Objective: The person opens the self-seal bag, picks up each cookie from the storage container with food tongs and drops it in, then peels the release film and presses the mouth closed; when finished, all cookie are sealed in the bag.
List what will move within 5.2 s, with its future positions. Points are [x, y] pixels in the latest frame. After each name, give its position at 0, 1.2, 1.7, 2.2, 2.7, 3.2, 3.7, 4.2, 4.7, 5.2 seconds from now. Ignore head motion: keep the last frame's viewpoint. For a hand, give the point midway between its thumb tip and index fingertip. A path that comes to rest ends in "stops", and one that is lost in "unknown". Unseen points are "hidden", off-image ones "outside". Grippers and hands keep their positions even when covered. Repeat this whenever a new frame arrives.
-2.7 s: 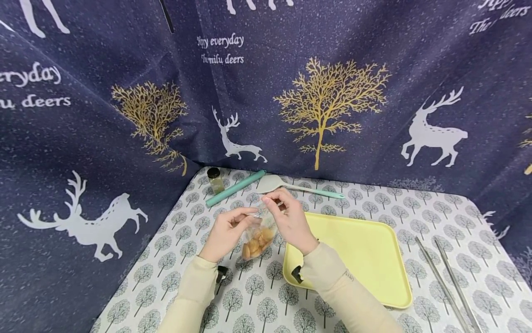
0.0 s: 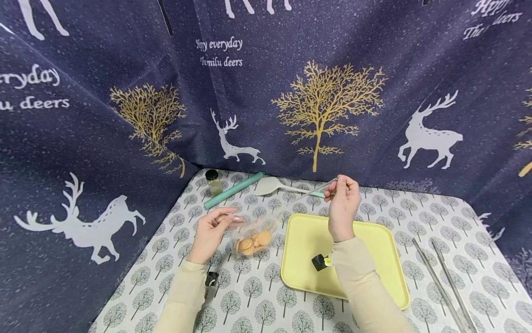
thin clear release film strip: [320, 188] [325, 189] [292, 215] hidden hidden hidden hidden hidden hidden hidden
right hand: [340, 177] [340, 178] [287, 214] [276, 231] [276, 220] [270, 213] [272, 212] [273, 210] [276, 214] [278, 214]

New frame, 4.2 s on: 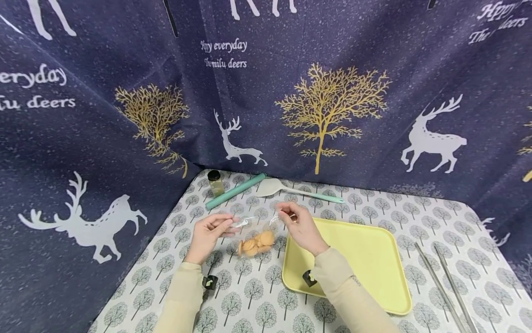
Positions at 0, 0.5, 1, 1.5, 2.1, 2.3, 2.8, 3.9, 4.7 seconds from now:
left hand: [231, 220] [228, 220] [233, 223] [233, 220] [236, 221] [234, 221] [230, 220] [247, 228] [243, 232]
right hand: [276, 212] [278, 215] [281, 216] [272, 220] [274, 223] [274, 223] [273, 218] [269, 214] [276, 202]

